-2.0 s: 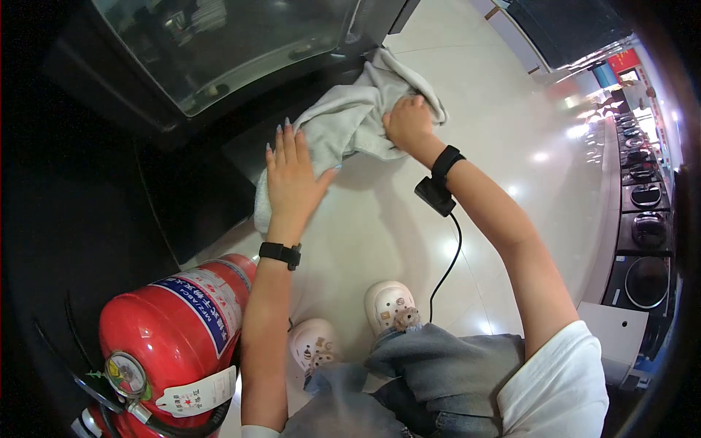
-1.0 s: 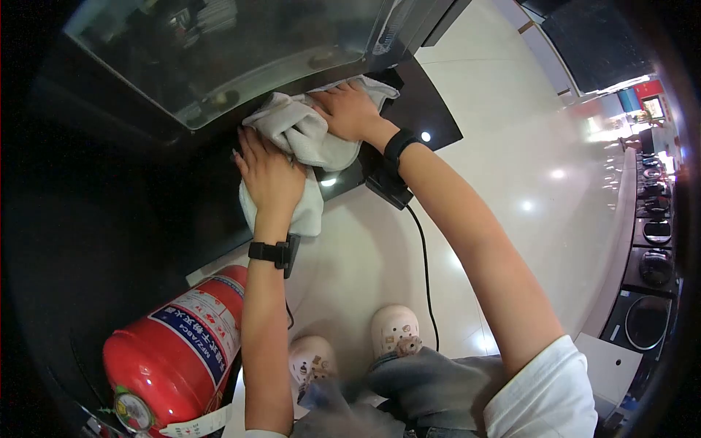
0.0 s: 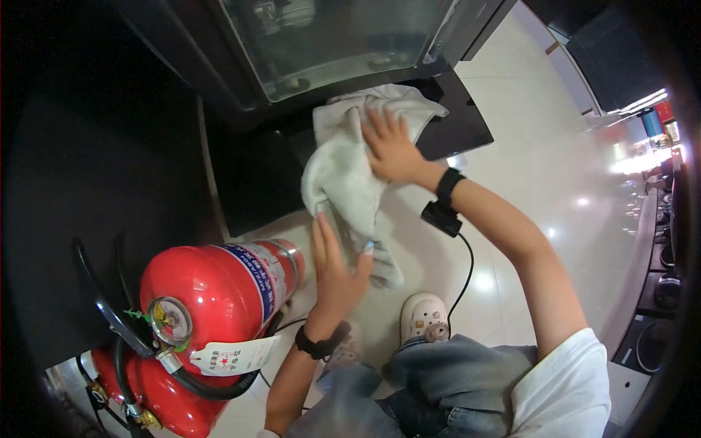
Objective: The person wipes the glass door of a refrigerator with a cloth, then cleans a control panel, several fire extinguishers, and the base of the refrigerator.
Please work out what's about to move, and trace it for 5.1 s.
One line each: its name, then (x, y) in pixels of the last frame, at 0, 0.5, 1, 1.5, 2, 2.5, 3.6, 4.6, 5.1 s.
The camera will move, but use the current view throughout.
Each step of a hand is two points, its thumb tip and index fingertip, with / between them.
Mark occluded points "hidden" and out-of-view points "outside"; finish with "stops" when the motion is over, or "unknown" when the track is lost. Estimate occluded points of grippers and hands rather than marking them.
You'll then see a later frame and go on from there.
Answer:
light grey cloth: (350, 166) (325, 198) (365, 247) (343, 177) (275, 199) (368, 168) (282, 194) (350, 152) (319, 158)
left hand: (363, 251)/(323, 215) (350, 256)/(324, 219) (341, 284)/(333, 245) (335, 213)/(312, 178) (311, 231)/(279, 196) (373, 205)/(369, 164) (313, 218)/(268, 202) (365, 201)/(342, 172) (344, 205)/(315, 179)
right hand: (365, 153)/(362, 124) (362, 253)/(342, 228) (407, 302)/(406, 294) (379, 189)/(354, 153) (287, 222)/(262, 204) (385, 179)/(366, 165) (289, 208)/(264, 178) (351, 148)/(328, 123) (318, 161)/(298, 138)

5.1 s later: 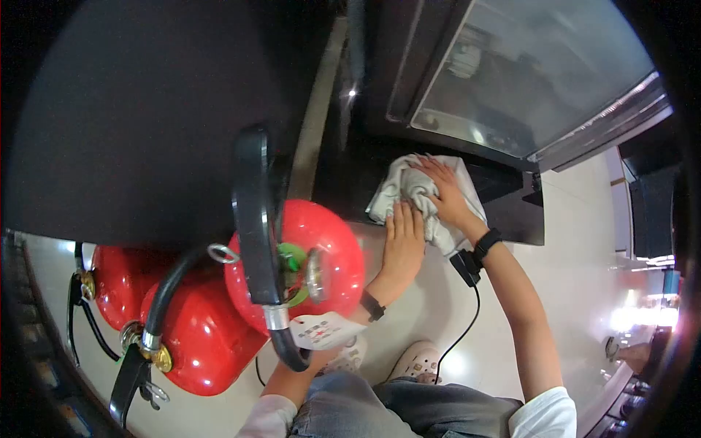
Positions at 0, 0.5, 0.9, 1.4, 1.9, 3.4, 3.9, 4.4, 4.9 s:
light grey cloth: (422, 194) (490, 229) (436, 214) (448, 240) (367, 290) (470, 212) (421, 212) (430, 174) (454, 205)
left hand: (420, 241)/(410, 209) (461, 248)/(474, 229) (418, 260)/(421, 233) (444, 319)/(437, 271) (380, 385)/(372, 351) (453, 287)/(463, 255) (414, 244)/(407, 219) (429, 199)/(425, 171) (442, 239)/(443, 213)
right hand: (420, 195)/(414, 168) (505, 256)/(512, 233) (432, 253)/(443, 218) (455, 260)/(464, 218) (378, 320)/(378, 240) (483, 230)/(486, 207) (411, 231)/(408, 211) (434, 171)/(431, 152) (457, 224)/(461, 192)

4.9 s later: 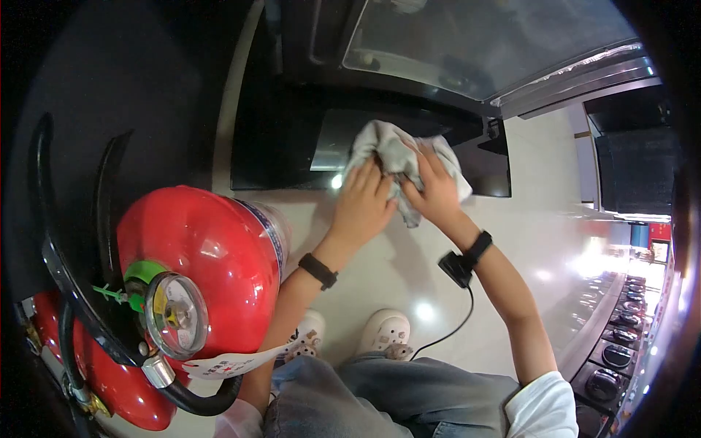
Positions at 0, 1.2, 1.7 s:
light grey cloth: (402, 159) (427, 158) (398, 191)
left hand: (391, 200)/(388, 170) (409, 196)/(413, 166) (350, 263)/(358, 237)
right hand: (407, 180)/(410, 142) (440, 169)/(439, 137) (410, 211)/(385, 191)

